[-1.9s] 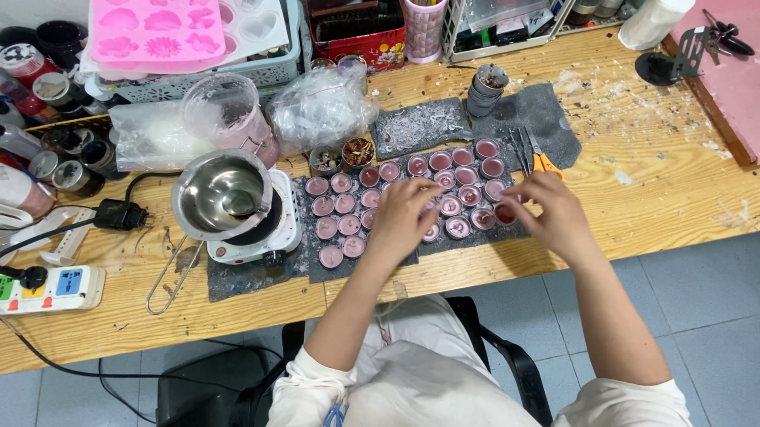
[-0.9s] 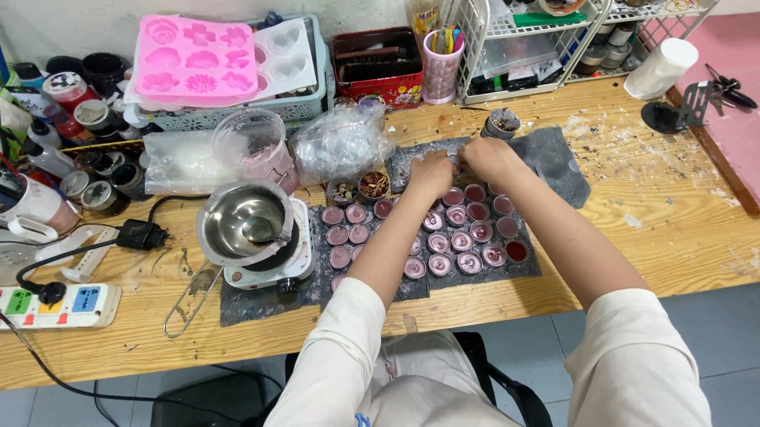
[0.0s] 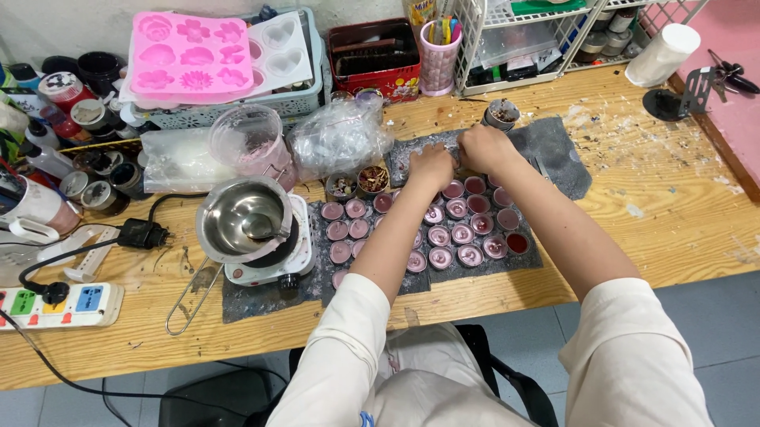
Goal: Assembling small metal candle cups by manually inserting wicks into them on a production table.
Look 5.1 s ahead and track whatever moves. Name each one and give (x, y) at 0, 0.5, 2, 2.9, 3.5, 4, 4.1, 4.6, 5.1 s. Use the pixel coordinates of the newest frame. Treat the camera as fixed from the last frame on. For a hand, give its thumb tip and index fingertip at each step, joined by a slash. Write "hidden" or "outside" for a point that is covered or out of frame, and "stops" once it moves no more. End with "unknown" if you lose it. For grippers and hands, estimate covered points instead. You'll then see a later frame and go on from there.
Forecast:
small candle wick: hidden hidden (423, 224) (417, 217) (415, 217) (427, 227) (458, 220) (518, 209) (512, 208)
left hand: (447, 172)/(457, 168) (448, 171)/(457, 165) (415, 223)/(421, 217) (417, 226)/(416, 215) (417, 227)/(415, 215) (424, 230)/(420, 213) (434, 238)/(429, 211) (491, 225)/(497, 206) (495, 219)/(504, 204)
right hand: (464, 153)/(468, 149) (467, 142)/(466, 138) (434, 237)/(434, 231) (421, 226)/(423, 214) (423, 224)/(422, 212) (434, 231)/(435, 221) (460, 229)/(462, 219) (521, 214)/(525, 210) (515, 220)/(519, 210)

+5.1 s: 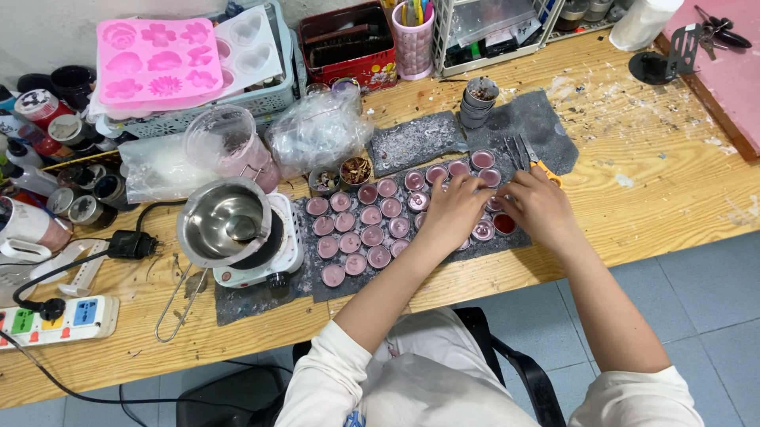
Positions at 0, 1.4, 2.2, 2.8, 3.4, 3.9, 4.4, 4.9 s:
small candle wick: hidden hidden hidden (418, 123) (434, 199) (452, 214) (489, 190) (490, 177)
left hand: (481, 209)/(489, 192) (394, 185)/(392, 179) (419, 153)/(421, 149) (420, 156)/(421, 145) (429, 211)/(434, 192) (450, 228)/(454, 209) (455, 229)/(451, 198) (472, 203)/(479, 179)
right hand: (501, 209)/(504, 197) (495, 189)/(496, 181) (443, 129)/(440, 128) (423, 126)/(425, 120) (444, 206)/(443, 194) (459, 223)/(456, 212) (492, 198)/(495, 191) (498, 183)/(499, 175)

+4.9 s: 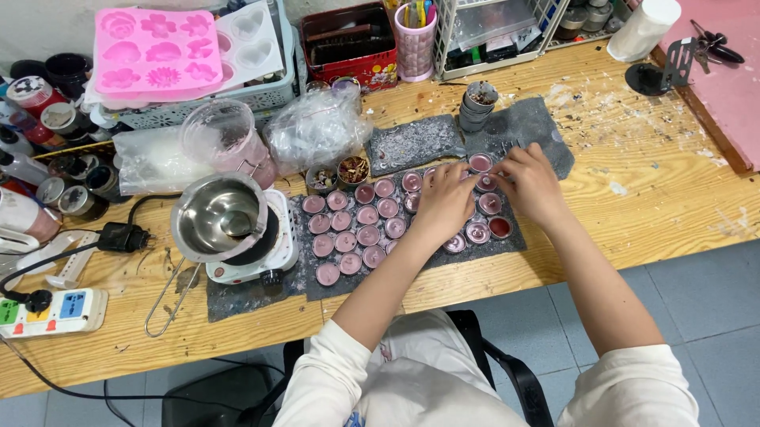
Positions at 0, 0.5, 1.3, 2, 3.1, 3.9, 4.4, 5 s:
small candle wick: hidden hidden hidden (394, 115) (410, 178) (413, 173) (419, 178) (417, 171)
left hand: (469, 200)/(476, 176) (463, 191)/(464, 169) (418, 176)/(408, 158) (422, 174)/(411, 161) (403, 182)/(404, 176) (403, 178)/(408, 166) (412, 186)/(413, 176) (412, 173)/(408, 165)
right hand: (494, 181)/(496, 173) (493, 183)/(496, 175) (415, 141)/(409, 131) (397, 115)/(396, 112) (420, 188)/(420, 172) (425, 184)/(424, 171) (431, 184)/(429, 177) (429, 175)/(426, 161)

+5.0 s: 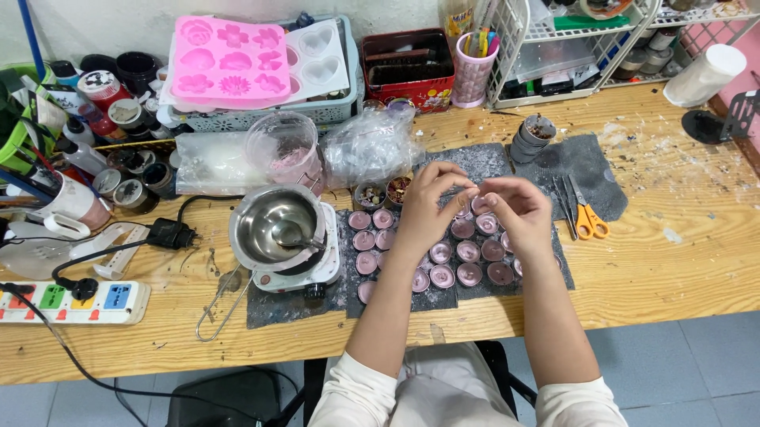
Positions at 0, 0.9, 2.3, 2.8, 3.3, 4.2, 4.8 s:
small candle wick: (479, 193) (509, 213) (543, 251) (547, 262) stops
left hand: (475, 195)/(470, 186) (510, 221)/(504, 211) (520, 257)/(523, 242) (455, 205)/(448, 201) (468, 196)/(456, 181) (480, 184)/(460, 189) (467, 195)/(471, 191)
right hand: (488, 198)/(486, 184) (518, 222)/(517, 209) (551, 263)/(551, 252) (546, 213)/(548, 204) (447, 162)/(437, 154) (434, 150)/(435, 143) (477, 159)/(484, 162)

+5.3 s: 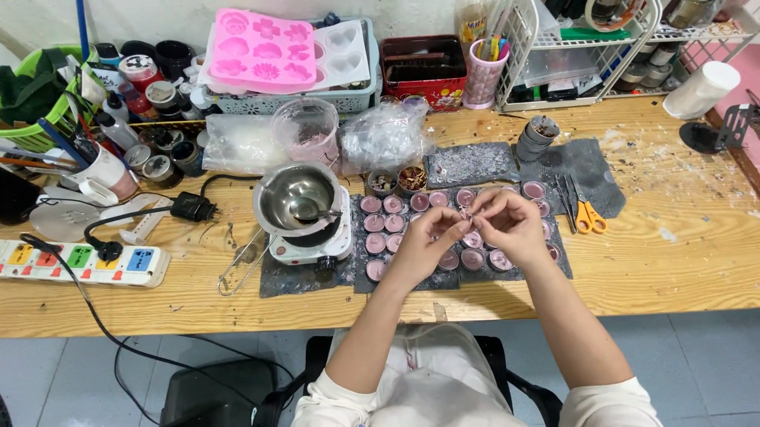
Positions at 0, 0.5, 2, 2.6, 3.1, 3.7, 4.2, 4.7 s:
small candle wick: (470, 218) (468, 225) (477, 213) (476, 205) (501, 215) (492, 171) (486, 170) (484, 174)
left hand: (466, 227)/(466, 224) (467, 238)/(465, 235) (471, 233)/(474, 220) (467, 227)/(471, 216) (489, 239)/(490, 230) (471, 203)/(479, 181) (466, 200)/(471, 184) (461, 200)/(462, 184)
right hand: (476, 223)/(489, 219) (473, 236)/(486, 234) (485, 232)/(481, 223) (480, 227)/(482, 216) (497, 236)/(502, 228) (493, 192)/(494, 186) stops

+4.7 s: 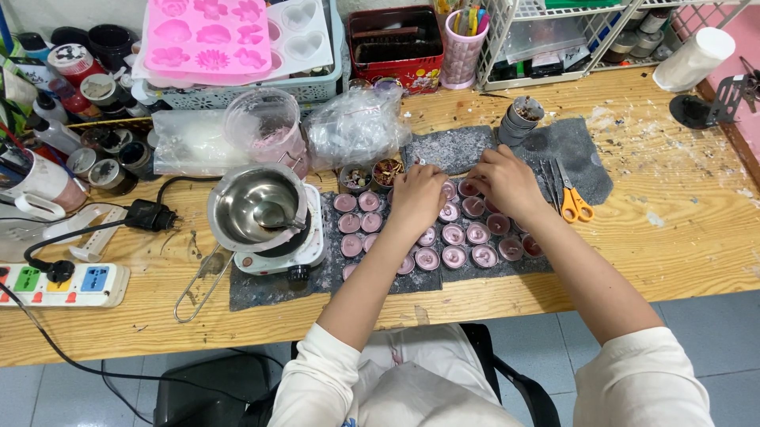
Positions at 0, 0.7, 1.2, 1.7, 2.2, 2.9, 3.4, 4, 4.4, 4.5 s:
small candle wick: hidden hidden hidden hidden hidden hidden (432, 144) (460, 192) (469, 223) (473, 232)
left hand: (444, 196)/(445, 179) (442, 196)/(443, 178) (447, 193)/(449, 177) (442, 193)/(443, 177) (416, 176)/(422, 161) (417, 163)/(416, 161) (417, 161)/(415, 159) (456, 199)/(459, 187) (465, 226)/(467, 218) (468, 237)/(472, 226)
right hand: (473, 186)/(474, 179) (479, 190)/(480, 182) (475, 186)/(477, 178) (477, 187)/(479, 179) (447, 149)/(442, 138) (432, 162)/(431, 154) (437, 146)/(433, 142) (468, 210)/(465, 203) (470, 237)/(476, 233) (473, 240)/(478, 237)

